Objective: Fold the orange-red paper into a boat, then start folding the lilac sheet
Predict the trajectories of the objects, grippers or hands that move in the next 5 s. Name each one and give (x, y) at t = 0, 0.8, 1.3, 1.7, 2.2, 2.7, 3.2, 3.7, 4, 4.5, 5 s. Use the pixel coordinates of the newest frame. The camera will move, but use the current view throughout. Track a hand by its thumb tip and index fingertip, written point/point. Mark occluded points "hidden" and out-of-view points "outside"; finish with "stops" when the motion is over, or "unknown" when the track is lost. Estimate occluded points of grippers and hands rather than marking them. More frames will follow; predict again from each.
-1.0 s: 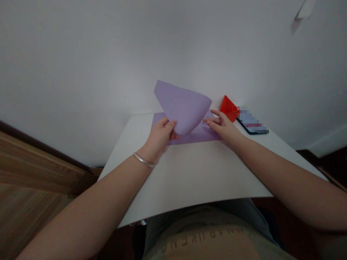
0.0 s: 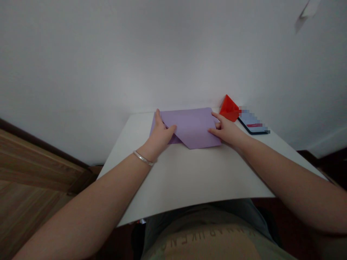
partly folded lilac paper sheet: (192, 129) (194, 133) stops
left hand: (176, 126)/(160, 109) (185, 140)/(186, 126) (189, 147)/(190, 130) (187, 144)/(191, 132) (192, 150)/(191, 132) (193, 153)/(190, 131) (192, 153)/(190, 131) (192, 154)/(189, 130) (192, 154)/(189, 132) (192, 154)/(191, 133) (191, 146)/(191, 132)
right hand: (208, 131)/(210, 114) (210, 133)/(209, 118) (210, 131)/(206, 127) (220, 136)/(209, 135) (219, 139)/(213, 140) unknown

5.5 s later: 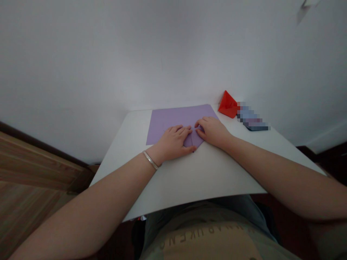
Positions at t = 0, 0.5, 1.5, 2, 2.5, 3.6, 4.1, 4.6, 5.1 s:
left hand: (196, 147)/(191, 129) (195, 140)/(192, 133) (198, 150)/(190, 127) (198, 150)/(195, 128) (199, 150)/(196, 129) (198, 151)/(195, 129) (199, 151)/(194, 129) (199, 152)/(196, 130) (198, 155)/(196, 132)
right hand: (197, 129)/(196, 127) (197, 129)/(195, 127) (197, 130)/(197, 127) (198, 128)/(197, 128) (196, 144)/(194, 126) (215, 125)/(212, 113) (196, 144)/(190, 127) (210, 130)/(205, 115) (211, 130)/(202, 123)

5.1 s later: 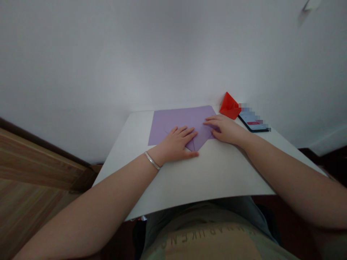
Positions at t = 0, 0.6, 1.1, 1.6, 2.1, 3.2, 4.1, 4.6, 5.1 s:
partly folded lilac paper sheet: (195, 134) (195, 134) (196, 130) (194, 128) (194, 127) (195, 121) (191, 129) (194, 134) (195, 134)
left hand: (199, 156)/(197, 133) (197, 158)/(196, 133) (195, 136)/(194, 136) (194, 134)/(193, 135) (193, 133)/(194, 135) (178, 116)/(175, 118) (175, 131)/(185, 124) (183, 134)/(193, 125) (179, 137)/(192, 135)
right hand: (212, 131)/(203, 124) (204, 143)/(201, 144) (206, 132)/(203, 132) (200, 133)/(198, 136) (199, 132)/(198, 135) (217, 123)/(216, 121) (202, 139)/(197, 138) (212, 131)/(209, 127) (210, 138)/(206, 136)

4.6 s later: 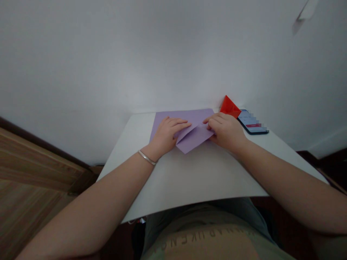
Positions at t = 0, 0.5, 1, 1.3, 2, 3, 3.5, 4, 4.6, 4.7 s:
left hand: (181, 135)/(191, 126) (178, 138)/(190, 136) (190, 149)/(193, 142) (191, 149)/(190, 143) (189, 149)/(191, 147) (191, 151)/(193, 147) (192, 147)/(193, 144) (192, 149)/(193, 145) (185, 140)/(181, 143) (185, 139)/(180, 142)
right hand: (210, 132)/(206, 129) (208, 139)/(204, 137) (204, 146)/(195, 141) (200, 144)/(193, 137) (201, 148)/(196, 144) (201, 149)/(197, 147) (202, 145)/(196, 146) (203, 147)/(197, 148) (210, 136)/(212, 139) (209, 136)/(212, 138)

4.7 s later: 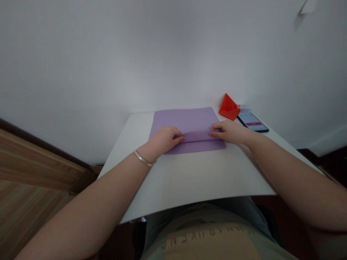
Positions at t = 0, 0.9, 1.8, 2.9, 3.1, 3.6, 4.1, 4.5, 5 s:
right hand: (209, 134)/(212, 137) (193, 138)/(195, 137) (194, 141)/(194, 137) (193, 141)/(194, 136) (195, 141)/(195, 138) (211, 138)/(213, 138) (215, 137)/(220, 136) (217, 137)/(224, 137) (224, 137)/(227, 137)

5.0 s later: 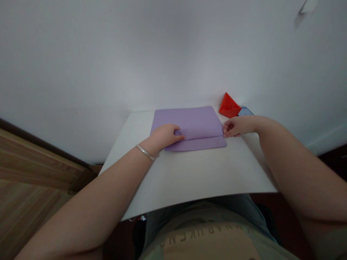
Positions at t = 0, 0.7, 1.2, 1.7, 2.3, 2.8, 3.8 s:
left hand: (184, 137)/(178, 134) (185, 137)/(179, 134) (193, 137)/(178, 131) (191, 136)/(179, 130) (188, 137)/(176, 131) (177, 141)/(171, 131) (178, 133)/(171, 133)
right hand: (225, 136)/(227, 135) (193, 136)/(196, 128) (192, 137)/(195, 126) (194, 136)/(200, 127) (208, 137)/(214, 131) (219, 137)/(225, 135) (213, 134)/(212, 134)

